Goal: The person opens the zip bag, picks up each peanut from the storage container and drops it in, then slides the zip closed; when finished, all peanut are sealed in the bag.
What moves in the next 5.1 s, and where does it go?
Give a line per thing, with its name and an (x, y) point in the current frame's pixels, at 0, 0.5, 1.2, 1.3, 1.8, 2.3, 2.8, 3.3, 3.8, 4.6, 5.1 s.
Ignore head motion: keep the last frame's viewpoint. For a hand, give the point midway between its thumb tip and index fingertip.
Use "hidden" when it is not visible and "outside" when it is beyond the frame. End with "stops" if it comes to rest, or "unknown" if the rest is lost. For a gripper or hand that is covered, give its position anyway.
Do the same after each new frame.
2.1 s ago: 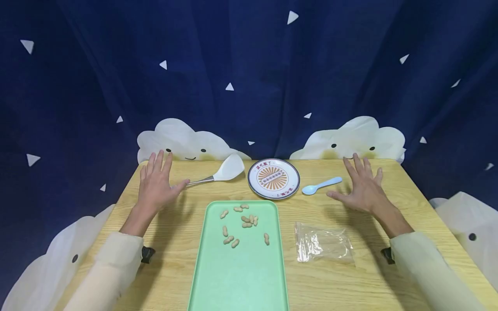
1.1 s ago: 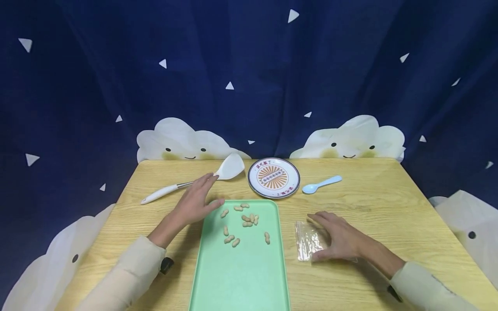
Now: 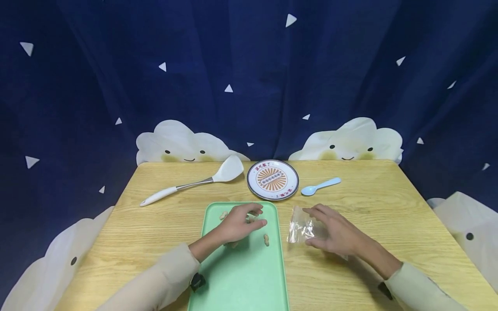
clear plastic zip bag: (312, 230) (306, 226) (306, 227) (307, 227) (308, 228) (305, 228) (306, 234) (307, 237) (308, 236) (302, 233) (304, 230)
left hand: (266, 213) (281, 218) (288, 220) (289, 221) (292, 224) (289, 225) (294, 229) (300, 229) (300, 228) (298, 228) (291, 222)

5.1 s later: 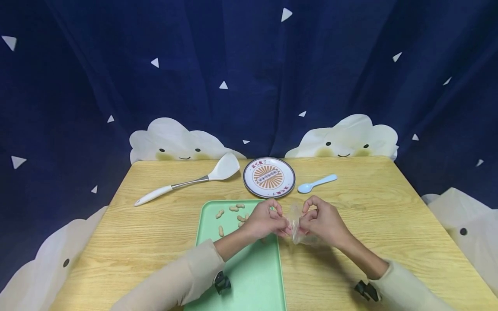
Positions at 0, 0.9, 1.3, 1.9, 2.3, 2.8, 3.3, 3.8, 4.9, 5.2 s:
clear plastic zip bag: (300, 228) (297, 228) (298, 226) (300, 223) (300, 221) (300, 220) (299, 220) (299, 222) (300, 218) (299, 218)
left hand: (287, 220) (291, 226) (293, 223) (289, 224) (290, 224) (289, 224) (290, 225) (290, 227) (242, 207) (227, 209)
right hand: (305, 219) (304, 225) (301, 219) (299, 225) (300, 226) (294, 219) (292, 221) (293, 226) (296, 218) (296, 218)

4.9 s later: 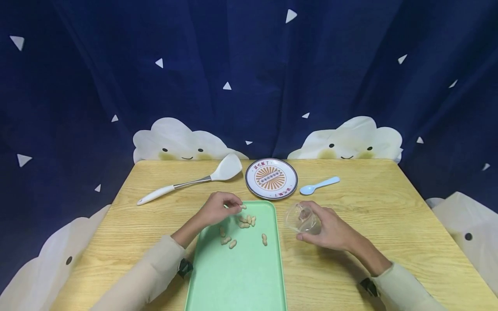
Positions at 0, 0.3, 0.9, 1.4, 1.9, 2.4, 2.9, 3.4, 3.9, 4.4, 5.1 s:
peanut in shell: (221, 215) (221, 215) (223, 214) (233, 203) (267, 205) (285, 215) hidden hidden hidden hidden hidden
left hand: (244, 207) (229, 209) (224, 215) (234, 204) (268, 205) (286, 215) (286, 214) (261, 207) (237, 207) (237, 211) (239, 207)

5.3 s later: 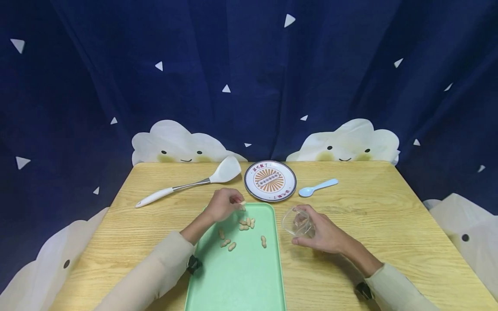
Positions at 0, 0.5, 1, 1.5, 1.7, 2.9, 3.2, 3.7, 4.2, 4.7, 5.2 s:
peanut in shell: (242, 202) (278, 211) hidden hidden hidden hidden hidden hidden hidden hidden hidden
peanut in shell: (242, 209) (242, 209) (242, 209) hidden hidden (242, 210) (245, 208) (265, 201) (289, 219) hidden hidden
left hand: (246, 204) (279, 212) (287, 216) (265, 204) (253, 202) (245, 211) (246, 208) (267, 202) (290, 218) (286, 218) (260, 209)

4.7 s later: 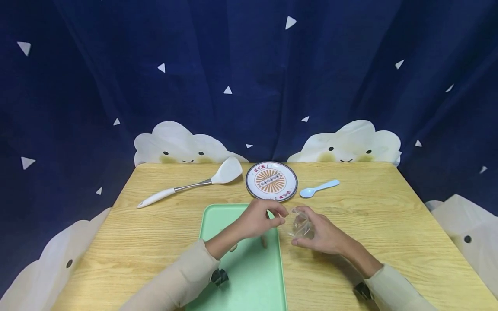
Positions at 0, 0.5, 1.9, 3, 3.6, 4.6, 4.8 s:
peanut in shell: hidden hidden (244, 217) (290, 216) hidden hidden hidden
left hand: (288, 219) (261, 210) (245, 216) (290, 217) (275, 212) (226, 226) (226, 231)

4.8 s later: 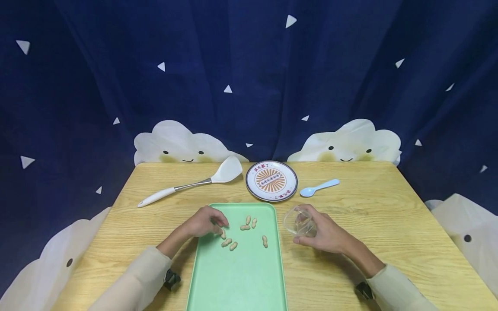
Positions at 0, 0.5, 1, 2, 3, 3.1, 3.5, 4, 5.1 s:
peanut in shell: (223, 233) (224, 235) (227, 223) (282, 212) hidden hidden hidden hidden hidden
peanut in shell: (248, 220) (248, 220) (248, 220) (248, 220) (248, 220) (248, 220) (248, 220) (249, 220) (269, 203)
left hand: (226, 230) (225, 236) (230, 223) (284, 213) (261, 209) (258, 209) (250, 214) (251, 221) (272, 202)

